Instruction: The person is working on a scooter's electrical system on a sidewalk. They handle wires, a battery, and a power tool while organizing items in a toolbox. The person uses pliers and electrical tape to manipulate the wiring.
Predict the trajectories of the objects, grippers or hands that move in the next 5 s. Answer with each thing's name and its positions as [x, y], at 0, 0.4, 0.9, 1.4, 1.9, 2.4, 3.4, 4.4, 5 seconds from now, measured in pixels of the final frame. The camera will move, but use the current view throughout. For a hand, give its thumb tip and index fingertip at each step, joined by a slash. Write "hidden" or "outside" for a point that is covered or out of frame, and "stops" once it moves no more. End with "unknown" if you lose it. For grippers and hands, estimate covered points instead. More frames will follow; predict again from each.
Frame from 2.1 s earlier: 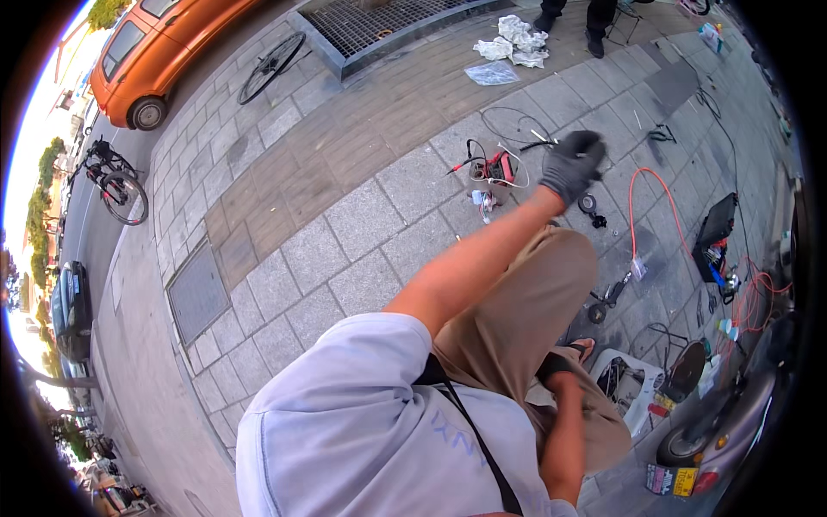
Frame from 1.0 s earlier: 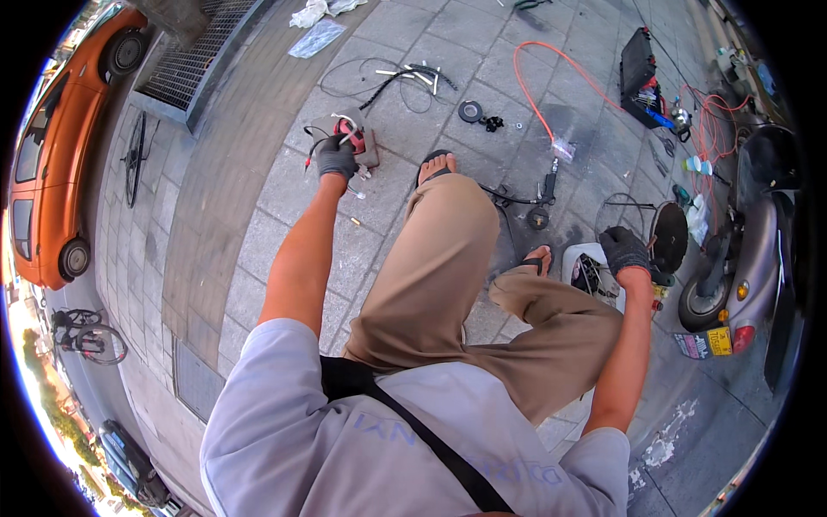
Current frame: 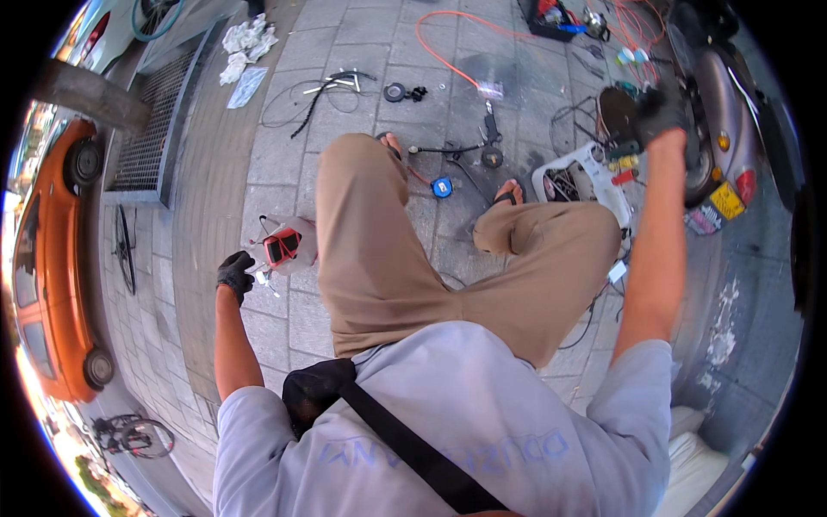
blue horn with orange wires: [441, 187] [441, 187] [441, 187] [441, 187] [429, 181] [427, 202] [448, 169] [445, 207] [442, 194]
left hand: [247, 254]/[246, 252] [227, 137]/[222, 132] [330, 30]/[347, 35] [277, 26]/[303, 20] [275, 22]/[314, 13] [316, 12]/[353, 11] [447, 134]/[439, 140] [446, 146]/[444, 152] [455, 162]/[460, 155]
right hand: [660, 79]/[657, 86] [578, 113]/[589, 110] [649, 111]/[645, 113] [490, 114]/[502, 107] [432, 191]/[431, 181] [424, 211]/[427, 205] [437, 173]/[432, 174] [439, 181]/[436, 179] [444, 173]/[444, 172]

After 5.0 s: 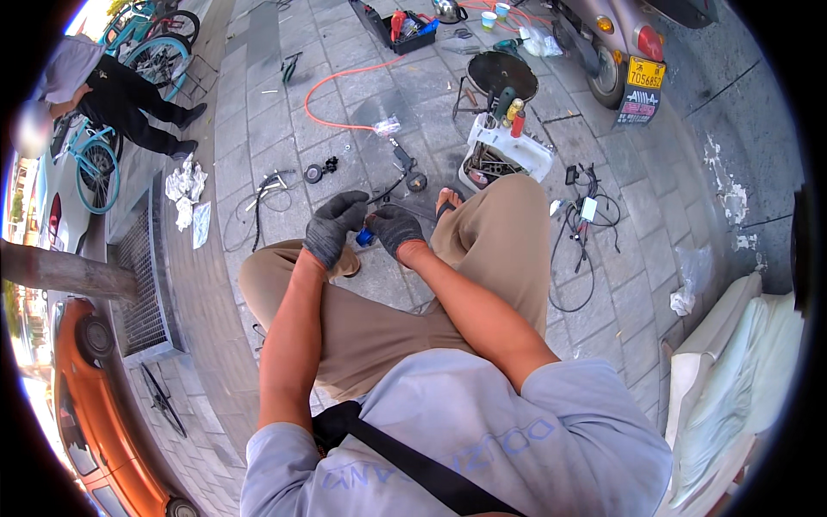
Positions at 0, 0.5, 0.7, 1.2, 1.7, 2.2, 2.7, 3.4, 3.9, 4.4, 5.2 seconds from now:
blue horn with orange wires: [364, 237] [336, 209] [321, 181] [310, 185] [293, 197] [286, 202] [292, 163] [303, 113] [258, 119] [288, 137] [290, 143]
white plastic jug tool caddy: [507, 153] [507, 153] [507, 153] [502, 155] [588, 202] [568, 174] stops
stool with wire ring base: [419, 308] [419, 308] [419, 308] [419, 308] [419, 308] hidden hidden [430, 316] [435, 237] [441, 231] [441, 231]
left hand: [361, 206]/[365, 197] [324, 172]/[329, 156] [300, 152]/[309, 141] [263, 160]/[277, 151] [256, 158]/[274, 150] [264, 154]/[277, 149] [312, 130]/[321, 133] [285, 120]/[292, 119] [231, 121]/[236, 119] [248, 124]/[254, 123] [250, 106]/[260, 109]
right hand: [367, 219]/[371, 218] [497, 118]/[499, 110] [539, 141]/[548, 129] [541, 159]/[540, 139] [599, 213]/[611, 195] [528, 108]/[539, 106] [435, 311]/[439, 310] [434, 348]/[438, 354] [459, 232]/[463, 238] [394, 86]/[392, 89] [474, 59]/[477, 59]

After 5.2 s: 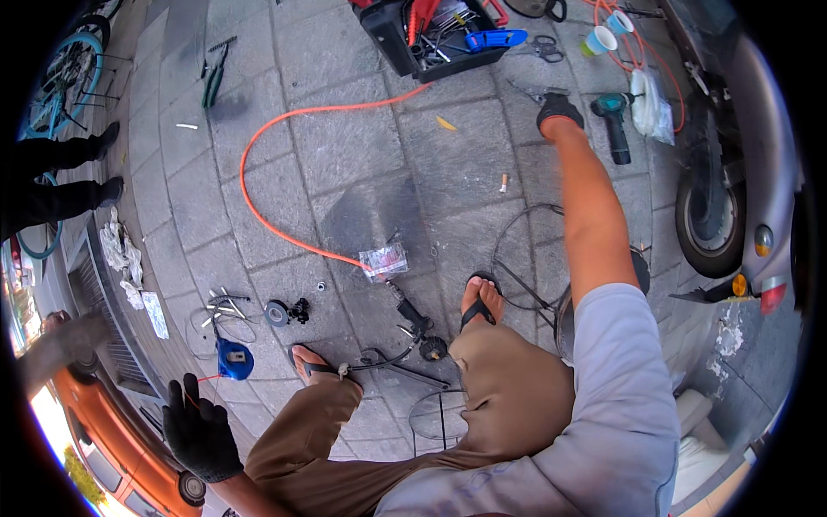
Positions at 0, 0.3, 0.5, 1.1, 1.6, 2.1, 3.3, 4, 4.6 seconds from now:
blue horn with orange wires: [234, 358] [215, 351] [232, 354] [282, 403] [336, 443] [345, 303] [344, 402] [202, 473] [199, 480]
grey metal pliers: [532, 92] [557, 104] [534, 118] [250, 381] [327, 435] hidden hidden hidden hidden
left hand: [165, 409]/[173, 378] [169, 405]/[174, 375] [211, 408]/[194, 384] [275, 446]/[298, 406] outside/[296, 514] [247, 485]/[237, 470] [218, 485]/[211, 471] [214, 483]/[189, 458] [169, 477]/[178, 474]
right hand: [551, 110]/[553, 103] [552, 122]/[558, 119] [542, 131]/[552, 128] [304, 415]/[299, 374] [347, 396]/[310, 393] [342, 296]/[334, 275] [351, 416]/[342, 384] [312, 415]/[306, 371] [290, 308]/[284, 297]

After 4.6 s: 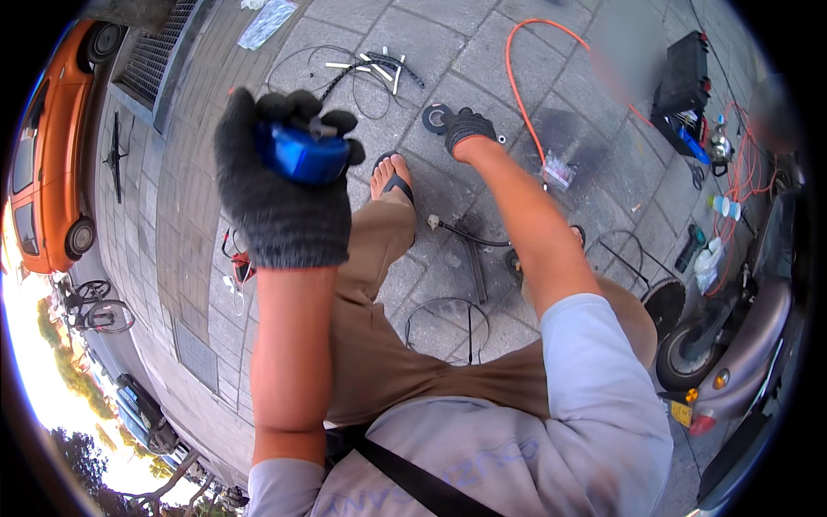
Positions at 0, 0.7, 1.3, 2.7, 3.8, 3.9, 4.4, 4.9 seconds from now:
blue horn with orange wires: [304, 153] [340, 157] [420, 136] [395, 130] [367, 52] [357, 50] [360, 67] [376, 105]
black electrical tape roll: [437, 118] [453, 101] [718, 247] [705, 259] [635, 452] [632, 446] hidden hidden
left hand: [232, 105]/[278, 108] [273, 82]/[312, 115] [399, 76]/[410, 109] [358, 78]/[378, 99] [335, 7]/[361, 28] [334, 6]/[359, 25] [327, 19]/[356, 41] [333, 55]/[382, 60]
right hand: [456, 131]/[452, 120] [454, 121]/[452, 121] [701, 243]/[694, 224] [719, 242]/[695, 237] [636, 447]/[632, 435] [631, 442]/[627, 430] [529, 377]/[530, 367] [524, 372]/[520, 371]

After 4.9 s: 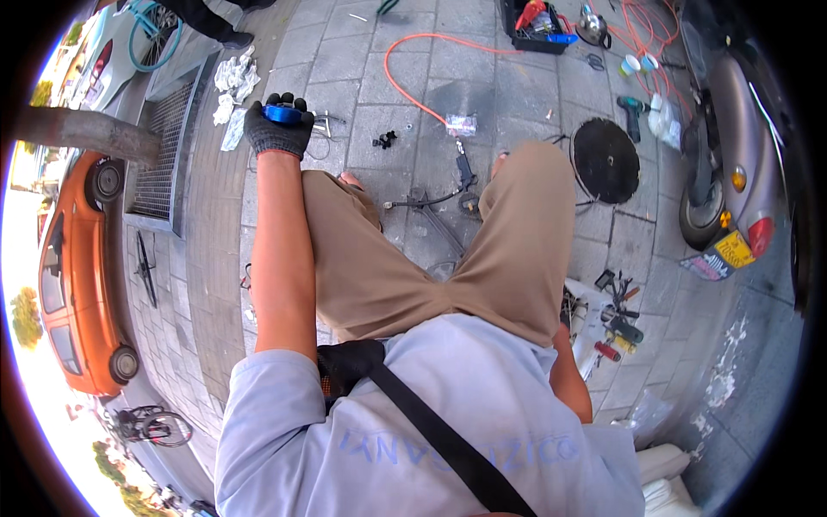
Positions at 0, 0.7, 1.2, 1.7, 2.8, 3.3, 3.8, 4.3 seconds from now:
blue horn with orange wires: [283, 115] [259, 128] [250, 133] [270, 124] [292, 125] [297, 125] [304, 120] [306, 125]
left hand: [257, 102]/[275, 95] [234, 113]/[252, 108] [228, 126]/[244, 112] [249, 108]/[265, 97] [277, 99]/[285, 99] [282, 95]/[290, 99] [286, 92]/[293, 93] [282, 109]/[291, 109]
right hand: [550, 315]/[549, 319] [630, 108]/[630, 104] [519, 75]/[525, 71] [512, 74]/[516, 72] [505, 82]/[509, 80] [496, 84]/[500, 82] [496, 61]/[504, 36] unknown

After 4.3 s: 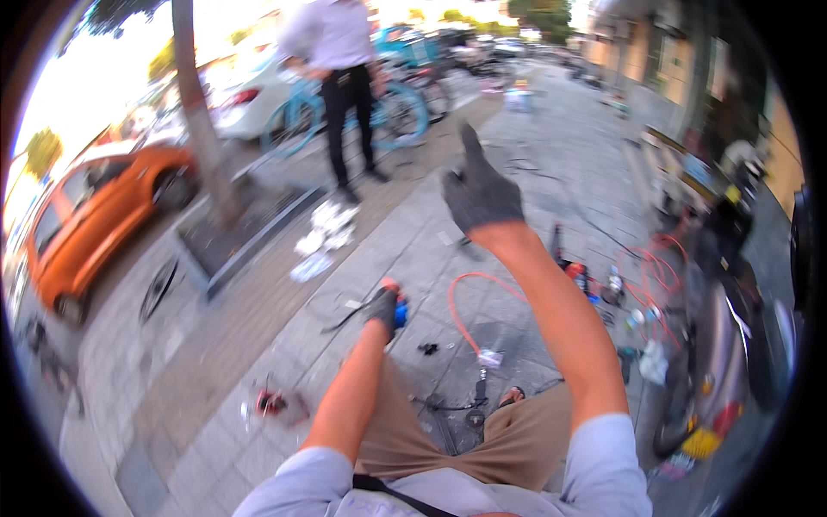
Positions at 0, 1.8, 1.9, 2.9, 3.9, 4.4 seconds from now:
blue horn with orange wires: [401, 313] [414, 315] [393, 309] [481, 294] [510, 306] [604, 305]
left hand: [393, 292]/[397, 296] [393, 274]/[403, 284] [379, 270]/[391, 282] [454, 291]/[458, 292] [451, 278]/[459, 271] [495, 301]/[501, 295]
right hand: [461, 182]/[477, 136] [727, 247]/[740, 228] [731, 250]/[746, 232] [451, 310]/[458, 306] [468, 330]/[466, 320] [581, 309]/[583, 299]

